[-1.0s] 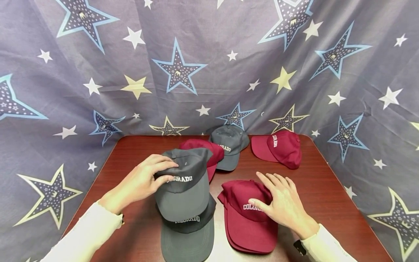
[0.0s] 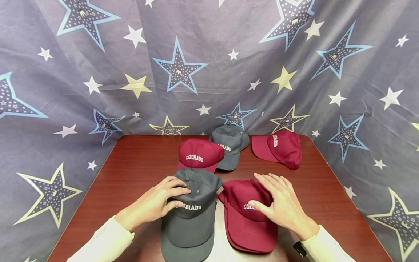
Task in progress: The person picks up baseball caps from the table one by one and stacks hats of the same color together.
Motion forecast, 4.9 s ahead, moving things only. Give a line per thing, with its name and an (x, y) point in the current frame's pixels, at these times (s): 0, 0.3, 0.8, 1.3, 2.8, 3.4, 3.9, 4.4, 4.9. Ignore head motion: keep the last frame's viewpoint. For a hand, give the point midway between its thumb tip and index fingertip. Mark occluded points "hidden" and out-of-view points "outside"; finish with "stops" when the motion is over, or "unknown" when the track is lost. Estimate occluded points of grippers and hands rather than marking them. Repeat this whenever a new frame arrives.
dark gray Colorado baseball cap: (191, 207) (190, 211) (190, 215) stops
left hand: (183, 198) (183, 201) (183, 207) (182, 210) (187, 164) (190, 151) (194, 148) stops
right hand: (246, 188) (245, 188) (244, 189) (244, 189) (249, 187) (251, 186) (253, 185) (255, 185) (257, 185)

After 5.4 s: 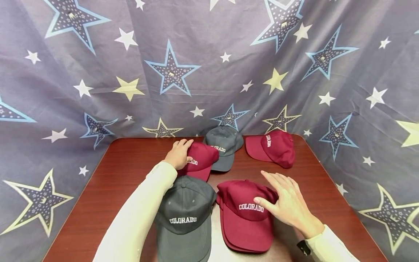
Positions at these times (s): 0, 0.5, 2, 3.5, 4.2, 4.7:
maroon Colorado baseball cap: (198, 161) (196, 163) (210, 150) (243, 189) (249, 203) (251, 217)
left hand: (188, 149) (186, 149) (203, 129) (244, 161) (253, 178) (251, 188)
right hand: (252, 185) (253, 185) (259, 181) (276, 177) (279, 176) (279, 176)

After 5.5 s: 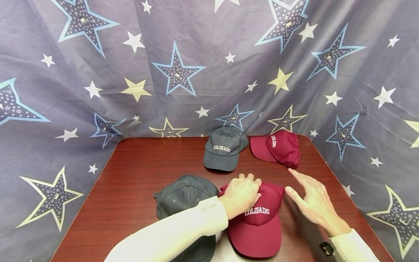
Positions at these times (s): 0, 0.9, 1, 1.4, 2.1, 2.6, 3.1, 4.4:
left hand: (251, 189) (242, 170) (239, 167) (223, 160) (200, 158) (186, 163) (177, 169) (171, 173)
right hand: (281, 178) (280, 174) (280, 173) (280, 171) (280, 169) (280, 164) (280, 158) (283, 143)

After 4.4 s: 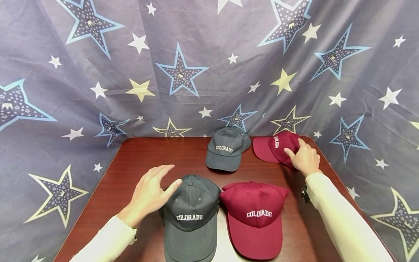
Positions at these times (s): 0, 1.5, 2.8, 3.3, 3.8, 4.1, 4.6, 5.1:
maroon Colorado baseball cap: (278, 148) (277, 154) (275, 149) (272, 151) (266, 166) (263, 178) (261, 196) (255, 208)
right hand: (285, 144) (284, 150) (289, 136) (287, 136) (280, 148) (277, 156) (270, 173) (265, 188)

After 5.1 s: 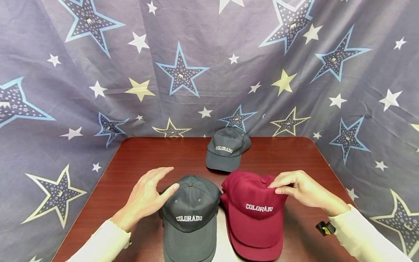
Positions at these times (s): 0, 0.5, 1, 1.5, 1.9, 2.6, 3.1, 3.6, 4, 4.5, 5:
left hand: (171, 176) (172, 176) (172, 177) (173, 177) (176, 176) (183, 172) (194, 161) (206, 154) (215, 150) (225, 147) (228, 146)
right hand: (265, 189) (257, 186) (244, 193) (244, 196) (250, 187) (269, 173) (275, 174) (279, 177) (280, 178) stops

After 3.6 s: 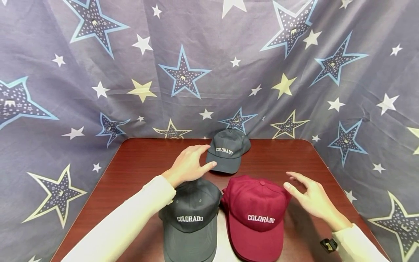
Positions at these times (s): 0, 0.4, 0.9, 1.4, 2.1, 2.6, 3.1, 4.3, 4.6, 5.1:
dark gray Colorado baseball cap: (227, 151) (227, 151) (227, 151) (227, 151) (227, 151) (235, 148) (228, 157) (223, 150) (220, 146) (216, 149)
left hand: (207, 154) (217, 151) (226, 148) (228, 148) (226, 147) (225, 148) (218, 152) (215, 138) (213, 133) (210, 135)
right hand: (279, 178) (281, 179) (282, 179) (284, 180) (285, 181) (289, 182) (288, 182) (289, 178) stops

